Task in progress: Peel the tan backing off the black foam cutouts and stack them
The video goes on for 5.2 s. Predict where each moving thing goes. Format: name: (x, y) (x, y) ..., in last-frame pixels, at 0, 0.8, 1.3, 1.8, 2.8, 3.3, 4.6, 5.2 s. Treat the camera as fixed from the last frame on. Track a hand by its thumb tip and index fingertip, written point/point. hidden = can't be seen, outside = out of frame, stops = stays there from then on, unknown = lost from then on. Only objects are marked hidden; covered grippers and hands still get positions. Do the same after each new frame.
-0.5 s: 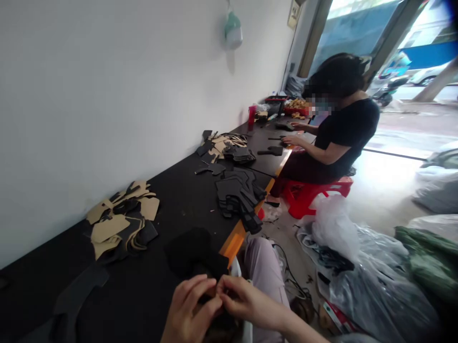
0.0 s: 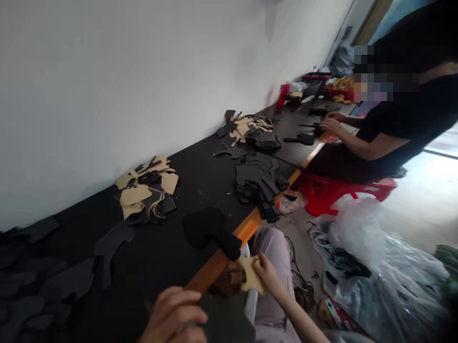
black foam cutout: (223, 319) (203, 230) (201, 222) (201, 225) (203, 224) (204, 224) (200, 229) (199, 228)
left hand: (207, 326)/(208, 337) (185, 226)/(182, 223) (189, 222)/(185, 217) (191, 224)/(187, 219) (193, 222)/(188, 217) (193, 222)/(188, 218) (189, 216)/(180, 203) (177, 220)/(173, 202)
right hand: (252, 262)/(255, 265) (242, 264)/(234, 258) (230, 248)/(226, 243) (230, 247)/(227, 245) (229, 247)/(223, 244) (229, 248)/(224, 247) (199, 255)/(195, 225) (212, 245)/(205, 226)

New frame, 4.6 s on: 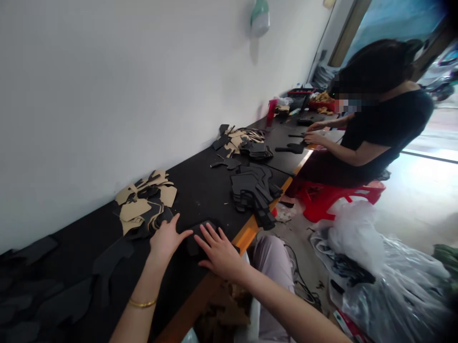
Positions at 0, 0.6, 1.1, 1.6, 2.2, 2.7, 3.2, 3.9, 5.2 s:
black foam cutout: (199, 240) (199, 239) (199, 240) (257, 181) (260, 187) stops
black foam cutout: hidden hidden hidden hidden hidden hidden (157, 258) (170, 252) (208, 309)
black foam cutout with tan backing: hidden hidden hidden hidden hidden (114, 290) hidden hidden (119, 329)
left hand: (188, 228)/(179, 216) (177, 233)/(172, 215) (139, 219)/(139, 216) unknown
right hand: (199, 267)/(194, 237) (212, 257)/(204, 237) (219, 244)/(211, 239) (249, 205)/(252, 189) (208, 241)/(198, 234) (211, 263)/(201, 261) (170, 270)/(157, 264) (185, 256)/(184, 248) (212, 281)/(216, 287)

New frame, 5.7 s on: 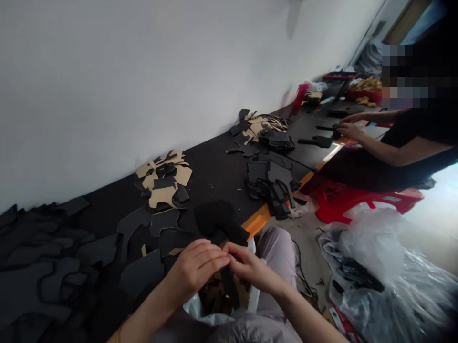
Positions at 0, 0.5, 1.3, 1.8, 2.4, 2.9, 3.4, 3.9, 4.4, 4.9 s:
black foam cutout: (226, 278) (219, 300) (219, 280) (209, 269) (147, 212) (155, 209) (160, 210) (200, 216) (187, 197) (178, 203)
left hand: (220, 265)/(231, 262) (214, 266)/(209, 251) (211, 263)/(214, 264) (180, 274)/(174, 284) (126, 231)/(106, 233) (134, 217)/(121, 222) (141, 222)/(129, 223) (180, 214)/(174, 208) (175, 201)/(167, 195) (161, 206)/(152, 200)
right hand: (222, 256)/(225, 264) (211, 250)/(214, 257) (214, 254)/(216, 263) (292, 241)/(289, 246) (239, 243)/(241, 224) (235, 234)/(230, 225) (230, 236)/(227, 226) (237, 239)/(233, 233) (225, 233)/(215, 225) (214, 232)/(201, 207)

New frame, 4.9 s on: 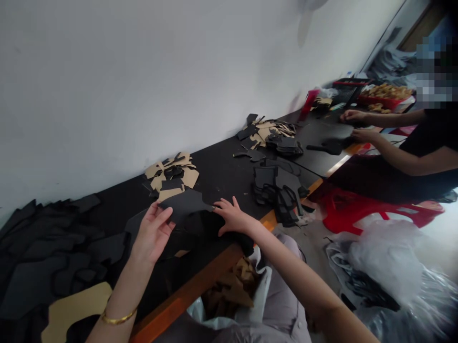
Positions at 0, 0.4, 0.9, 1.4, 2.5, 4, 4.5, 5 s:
black foam cutout: (186, 205) (201, 208) (218, 213) stops
left hand: (171, 208)/(162, 202) (186, 209)/(181, 201) (211, 216)/(202, 207) (210, 220)/(201, 210) stops
right hand: (220, 236)/(207, 210) (228, 228)/(229, 205) (244, 229)/(239, 225) (241, 231)/(236, 227) (239, 228)/(238, 227) (246, 233)/(243, 235) stops

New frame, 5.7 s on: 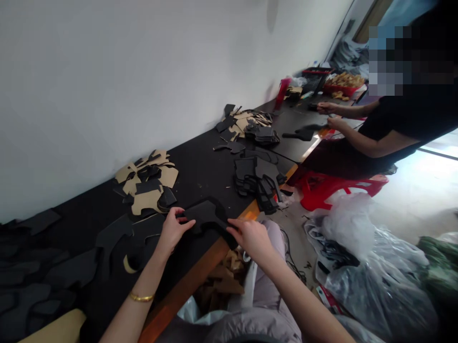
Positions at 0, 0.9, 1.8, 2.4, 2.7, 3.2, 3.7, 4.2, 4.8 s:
black foam cutout: (201, 213) (200, 212) (191, 214) (207, 222) (224, 251) (151, 203) (196, 204) (198, 207) (199, 208)
left hand: (195, 220)/(184, 212) (192, 218)/(184, 213) (186, 214)/(175, 209) (205, 226)/(192, 218) (204, 263)/(187, 254) (133, 214)/(114, 206) (189, 213)/(177, 204) (190, 215)/(181, 206) (190, 216)/(181, 205)
right hand: (229, 228)/(226, 223) (212, 208)/(210, 208) (224, 211)/(220, 205) (209, 218)/(208, 216) (216, 219)/(213, 216) (222, 215)/(216, 212) (227, 213)/(230, 221) (225, 220)/(227, 226) (225, 219)/(228, 225)

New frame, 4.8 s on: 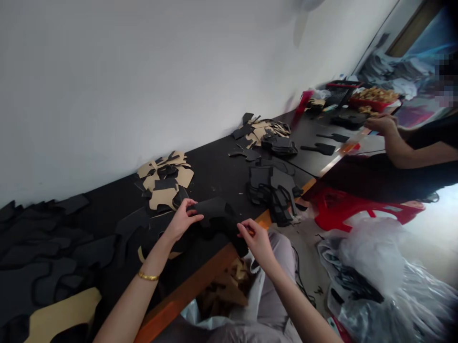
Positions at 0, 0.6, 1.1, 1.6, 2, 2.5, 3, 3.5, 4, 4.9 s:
left hand: (204, 216)/(196, 205) (205, 216)/(198, 206) (205, 214)/(199, 205) (207, 214)/(199, 204) (207, 213)/(199, 204) (208, 214)/(200, 205) (206, 214)/(200, 205) (202, 205)/(202, 206) (198, 208)/(198, 209) (204, 205)/(200, 207)
right hand: (238, 224)/(240, 230) (238, 223)/(243, 234) (237, 224)/(244, 235) (238, 228)/(241, 239) (237, 230)/(240, 239) (237, 229)/(242, 232) (207, 236)/(204, 215) (208, 238)/(204, 216) unknown

